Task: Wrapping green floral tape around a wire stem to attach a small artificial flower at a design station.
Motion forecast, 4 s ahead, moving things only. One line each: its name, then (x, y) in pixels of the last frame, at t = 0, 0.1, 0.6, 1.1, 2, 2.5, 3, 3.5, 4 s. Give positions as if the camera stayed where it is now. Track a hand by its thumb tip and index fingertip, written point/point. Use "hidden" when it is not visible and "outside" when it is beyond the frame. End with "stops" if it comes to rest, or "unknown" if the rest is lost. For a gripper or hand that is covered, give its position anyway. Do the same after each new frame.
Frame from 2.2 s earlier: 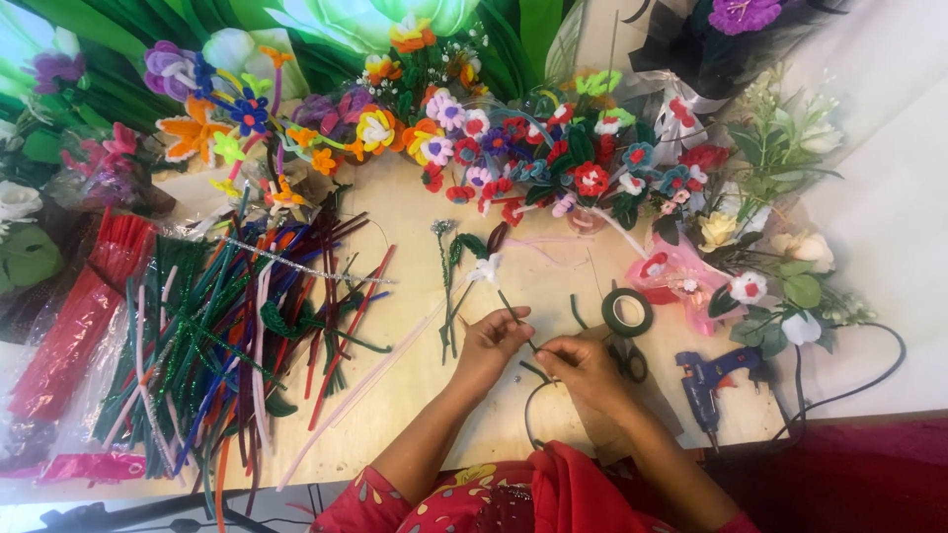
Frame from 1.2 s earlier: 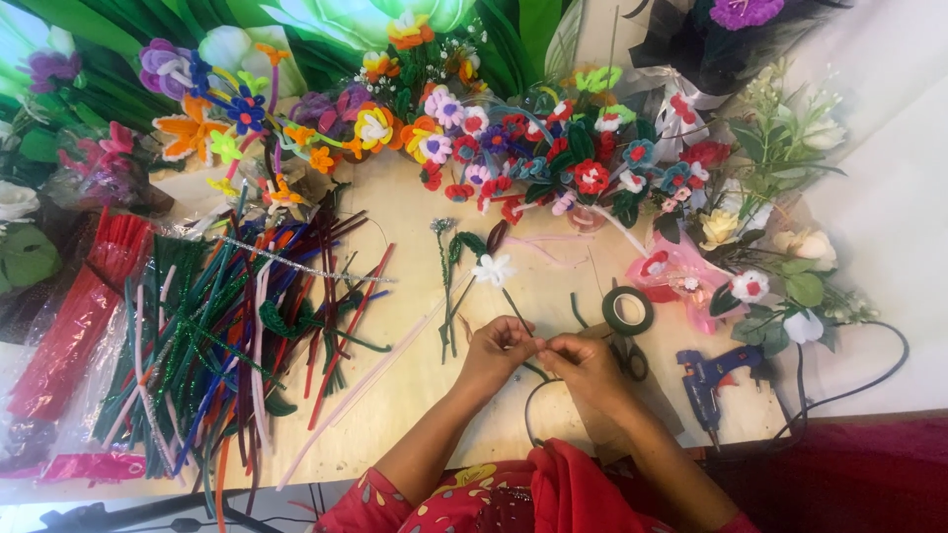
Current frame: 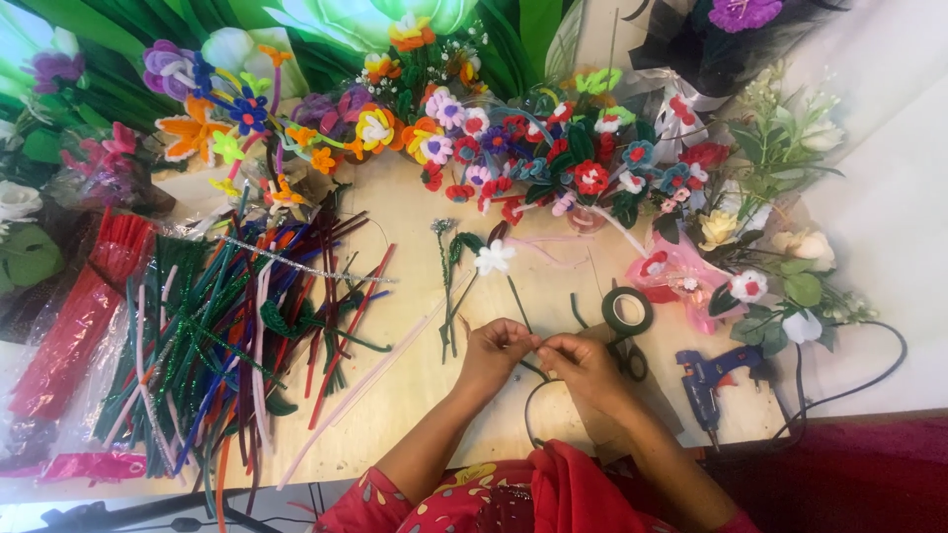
white flower on green wire stem: (512, 287) (511, 287) (507, 287) (508, 288) (505, 286) (505, 284) (500, 287) (504, 288) (491, 302)
left hand: (539, 340)/(533, 335) (540, 338)/(533, 335) (530, 336)/(532, 335) (539, 340)/(533, 337) (538, 340)/(529, 337) (531, 335)/(531, 320) (535, 339)/(535, 334) (530, 342)/(540, 333) (542, 360)/(540, 357)

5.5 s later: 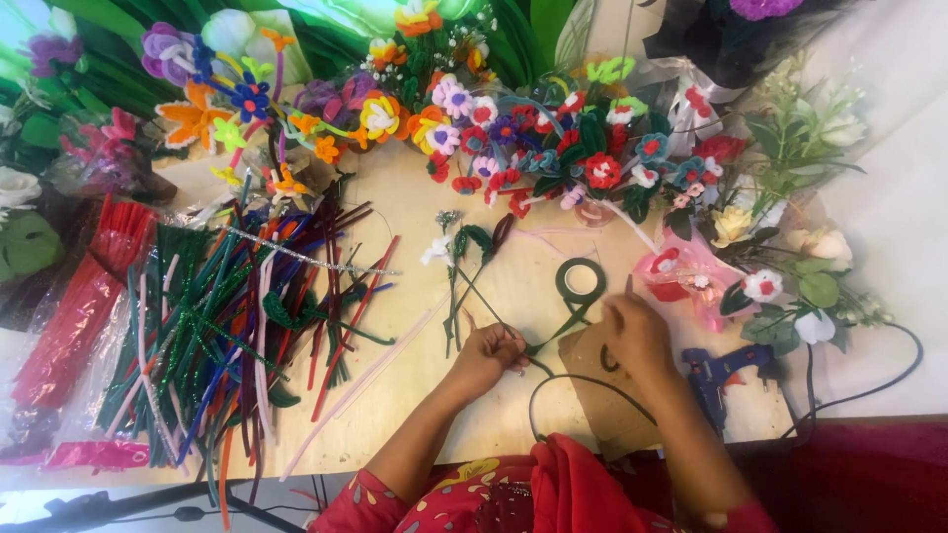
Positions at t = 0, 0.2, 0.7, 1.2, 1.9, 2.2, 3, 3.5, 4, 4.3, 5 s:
white flower on green wire stem: (472, 290) (474, 288) (470, 287) (472, 280) (468, 289) (461, 288) (472, 294) (470, 290) (500, 284) (504, 302) (515, 298)
black-handled scissors: (621, 326) (622, 327) (622, 329) (607, 353) (566, 398) (563, 397) (557, 383) (580, 382) (640, 352) stops
left hand: (522, 342)/(526, 347) (522, 338)/(526, 344) (523, 336)/(527, 339) (521, 329)/(525, 337) (516, 325)/(521, 331) (514, 317)/(520, 323) (527, 325)/(528, 332) (524, 325)/(526, 331) (499, 336)/(490, 350) (503, 329)/(499, 328) (512, 319)/(509, 315)
right hand: (603, 314)/(603, 307) (604, 346)/(617, 350) (610, 354)/(630, 335) (615, 389)/(598, 372) (577, 447)/(553, 408) (589, 432)/(553, 422) (563, 405)/(541, 397) (566, 392)/(563, 384) (637, 384)/(653, 362) (631, 388)/(655, 361) (561, 370)/(565, 350)

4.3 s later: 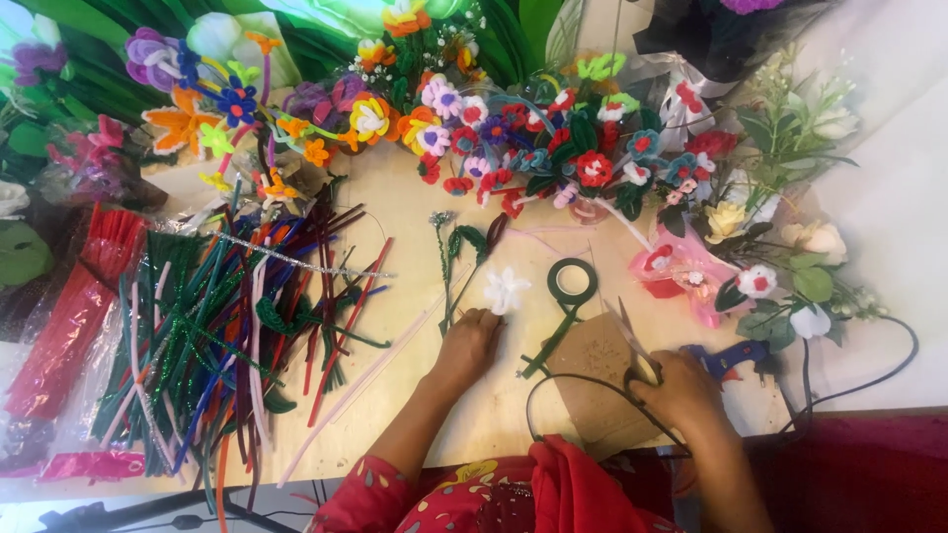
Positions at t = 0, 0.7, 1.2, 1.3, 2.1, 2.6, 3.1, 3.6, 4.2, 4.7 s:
white flower on green wire stem: (501, 302) (512, 298) (523, 302) (518, 298) (495, 276) (507, 278) (510, 280) (502, 283) (516, 283) (515, 286)
left hand: (500, 330)/(496, 328) (509, 319)/(506, 315) (511, 319)/(507, 318) (510, 317)/(507, 316) (537, 340)/(531, 348) (533, 341)/(534, 338) (534, 345)/(538, 339) (530, 344)/(534, 339) (534, 350)/(542, 342) (529, 345)/(535, 335)
right hand: (629, 386)/(653, 359) (558, 370)/(562, 350) (545, 364)/(541, 347) (544, 364)/(541, 349) (542, 348)/(538, 346) (537, 362)/(532, 360) (540, 364)/(540, 358) (536, 371)/(532, 359) (541, 372)/(539, 375) (536, 363)/(537, 361)

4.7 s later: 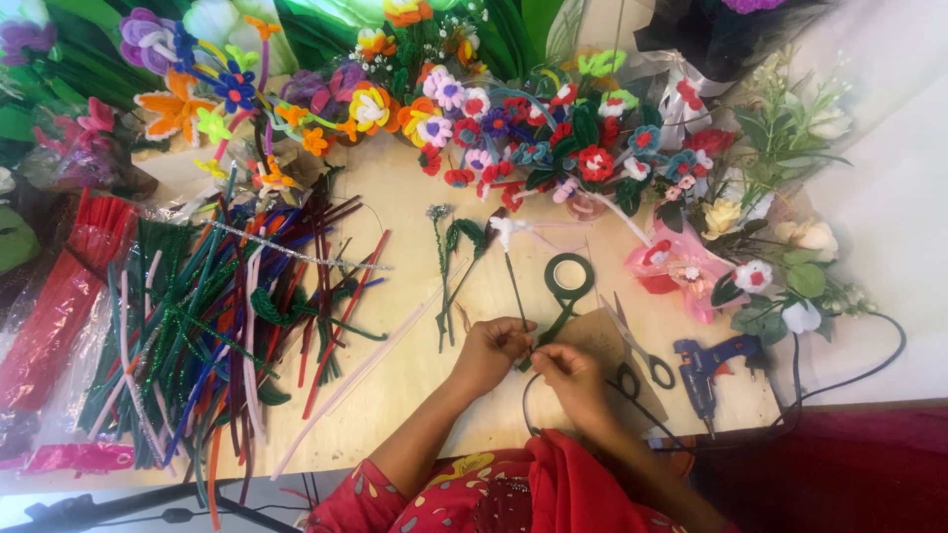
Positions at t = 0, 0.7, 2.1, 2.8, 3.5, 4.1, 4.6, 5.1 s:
white flower on green wire stem: (514, 280) (536, 282) (524, 278) (532, 286) (524, 284) (522, 285) (533, 289) (522, 274)
left hand: (528, 338)/(534, 328) (536, 343)/(548, 337) (531, 336)/(538, 332) (534, 347)/(541, 330) (531, 337)/(536, 328) (536, 343)/(542, 333) (524, 347)/(532, 338) (501, 305)/(501, 305)
right hand: (534, 356)/(535, 355) (530, 365)/(530, 369) (534, 363)/(524, 363) (530, 376)/(537, 376) (546, 354)/(523, 367) (533, 371)/(526, 372) (529, 370)/(521, 378) (553, 382)/(540, 382)

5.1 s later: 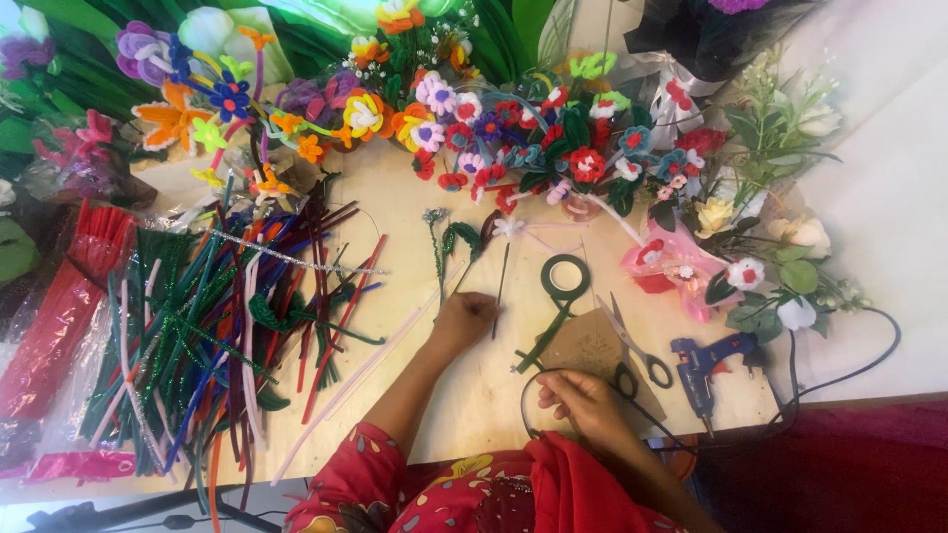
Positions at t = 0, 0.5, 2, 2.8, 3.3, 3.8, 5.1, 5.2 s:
maroon pipe-cleaner bud with leaf and stem: (476, 253) (475, 254) (475, 278) (484, 277) (486, 282) (485, 281) stops
silver-tipped green stem: (438, 262) (430, 262) (425, 290) stops
green pipe-cleaner leaf on stem: (441, 280) (442, 267) (437, 301) stops
left hand: (497, 306)/(498, 306) (450, 292)/(451, 292) (520, 319)/(510, 323) (522, 321)/(516, 324) (525, 324)/(518, 329) (520, 325)/(516, 332) (510, 310)/(504, 322) (512, 312)/(505, 323)
right hand: (550, 382)/(538, 382) (548, 385)/(536, 387) (541, 367)/(548, 340) (549, 359)/(544, 363) (548, 359)/(551, 352) (557, 357)/(559, 350) (549, 371)/(564, 331) (542, 368)/(560, 330)

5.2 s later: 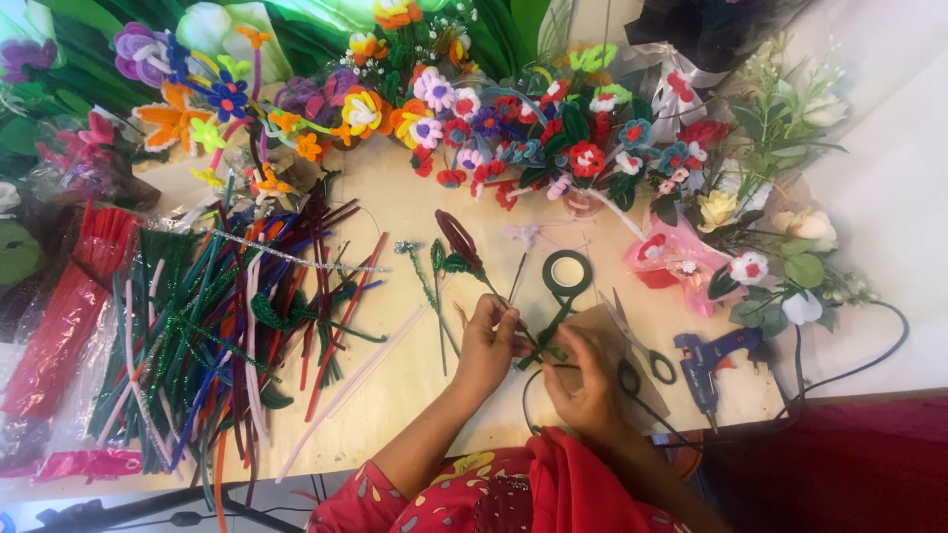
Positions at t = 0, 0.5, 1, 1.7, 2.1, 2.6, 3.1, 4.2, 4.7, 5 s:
maroon pipe-cleaner bud with leaf and stem: (480, 274) (494, 276) (511, 278) (512, 275) (521, 276) (517, 274) (529, 270) (538, 270) (540, 266) (530, 256)
left hand: (513, 309)/(507, 321) (523, 318)/(521, 325) (532, 327)/(543, 322) (541, 338)/(537, 319) (538, 341)/(547, 321) (545, 343)/(532, 310) (540, 337)/(539, 330) (547, 334)/(535, 335) (548, 331)/(546, 336) (540, 320)/(542, 324)
right hand: (544, 366)/(562, 328) (551, 350)/(546, 341) (545, 367)/(539, 365) (536, 369)/(529, 363) (539, 373)/(533, 373) (536, 366)/(532, 368) (533, 371)/(531, 379) (531, 372)/(533, 379) (540, 378)/(554, 395) (547, 369)/(546, 377)

